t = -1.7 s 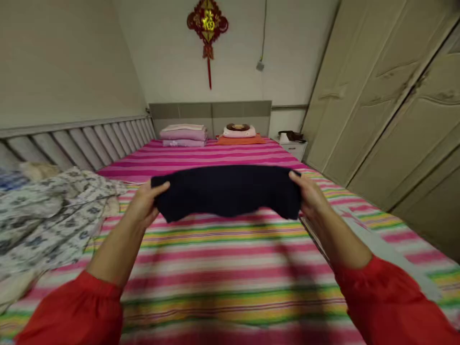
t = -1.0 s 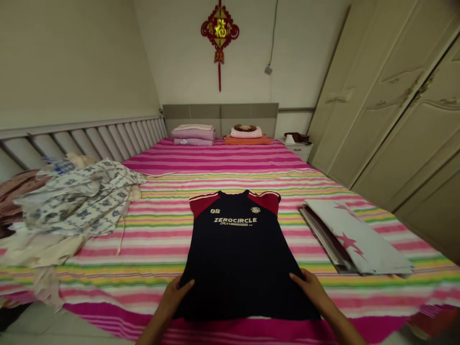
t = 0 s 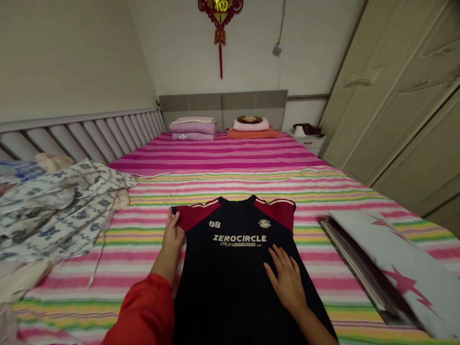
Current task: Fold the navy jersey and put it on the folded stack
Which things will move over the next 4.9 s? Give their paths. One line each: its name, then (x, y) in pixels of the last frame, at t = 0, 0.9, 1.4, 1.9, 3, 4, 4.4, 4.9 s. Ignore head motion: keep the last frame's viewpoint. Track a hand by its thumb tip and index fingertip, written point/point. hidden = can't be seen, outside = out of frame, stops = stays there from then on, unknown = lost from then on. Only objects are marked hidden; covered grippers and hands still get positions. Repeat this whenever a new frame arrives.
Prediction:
left hand: (181, 213)/(182, 208) (221, 237)/(221, 227) (220, 237)/(220, 226) (222, 239)/(223, 231) (221, 239)/(222, 231) (222, 238)/(224, 228) (221, 236)/(222, 228) (241, 219)/(242, 210)
right hand: (266, 263)/(268, 249) (294, 205)/(293, 198) unknown

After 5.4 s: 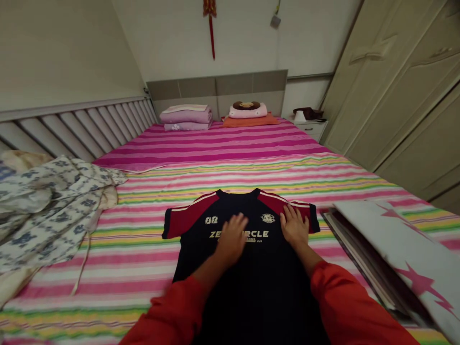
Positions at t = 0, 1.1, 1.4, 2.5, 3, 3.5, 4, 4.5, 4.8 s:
navy jersey with red sleeves: (246, 265) (246, 265) (236, 266) (239, 268) (240, 264) stops
left hand: (236, 228)/(239, 216) (182, 255)/(181, 241) (176, 260)/(173, 258) (166, 321)/(161, 331) (202, 307)/(203, 280) (180, 312)/(179, 286) (235, 331)/(234, 295) (232, 273)/(235, 255) (191, 245)/(191, 233)
right hand: (283, 214)/(283, 205) (302, 242)/(297, 230) unknown

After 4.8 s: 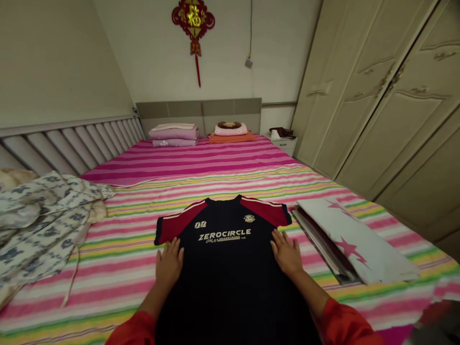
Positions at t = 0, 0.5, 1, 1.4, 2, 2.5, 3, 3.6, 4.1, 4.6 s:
left hand: (184, 248)/(183, 238) (222, 223)/(223, 214) (195, 217)/(191, 209) (167, 236)/(164, 230) (186, 306)/(183, 283) outside/(234, 312) (151, 337)/(152, 329) (162, 242)/(164, 238) (171, 225)/(175, 222) (208, 226)/(203, 214)
right hand: (268, 241)/(267, 232) (228, 225)/(226, 216) (245, 210)/(247, 203) (274, 224)/(277, 218) (279, 279)/(276, 261) (245, 340)/(232, 311) (307, 325)/(301, 306) (287, 233)/(282, 234) (276, 214)/(279, 219) (246, 218)/(248, 209)

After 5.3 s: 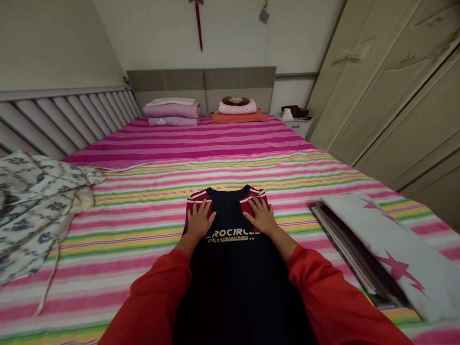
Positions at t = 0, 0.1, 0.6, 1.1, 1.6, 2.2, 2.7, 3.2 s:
navy jersey with red sleeves: (236, 264) (236, 264) (236, 264) (235, 263) (234, 264) (236, 264) (233, 260) (232, 255)
left hand: (214, 213)/(210, 202) (214, 213)/(210, 202) (215, 234)/(211, 220) (170, 333)/(162, 317) outside outside outside outside
right hand: (245, 212)/(248, 199) (244, 212)/(248, 199) (244, 233)/(247, 217) (313, 313)/(314, 299) outside outside outside outside

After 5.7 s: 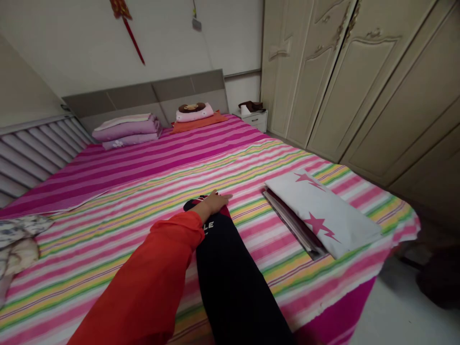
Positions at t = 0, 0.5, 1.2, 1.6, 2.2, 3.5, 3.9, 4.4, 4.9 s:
navy jersey with red sleeves: (229, 268) (257, 283) outside (207, 337) (204, 279) (200, 289) stops
left hand: (221, 204)/(225, 207) (187, 204)/(188, 202) outside (113, 313)/(113, 313) (150, 247)/(150, 244) (199, 263)/(202, 245) (142, 279)/(145, 261) (175, 263)/(175, 249) (163, 266)/(162, 251)

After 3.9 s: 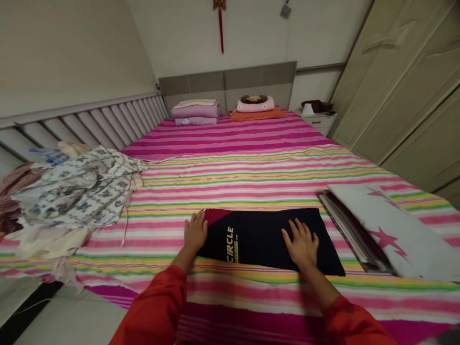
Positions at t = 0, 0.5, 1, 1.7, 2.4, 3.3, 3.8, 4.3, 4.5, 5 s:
navy jersey with red sleeves: (262, 239) (262, 239) (262, 239) (262, 239) (262, 239) (262, 239) (262, 239) (265, 246) (265, 245) (272, 246)
left hand: (205, 221)/(206, 212) (229, 221)/(228, 211) (219, 220)/(218, 209) (218, 219)/(217, 209) (264, 225)/(264, 214) (238, 229)/(235, 217) (201, 232)/(200, 221) (199, 232)/(196, 236) (202, 234)/(198, 242) (216, 219)/(213, 214)
right hand: (285, 229)/(289, 220) (287, 228)/(289, 219) (241, 225)/(240, 214) (266, 240)/(265, 226) (289, 227)/(292, 218) (290, 229)/(293, 220) (290, 228)/(292, 219) (287, 230)/(289, 220) (266, 225)/(264, 215) (255, 216)/(246, 210)

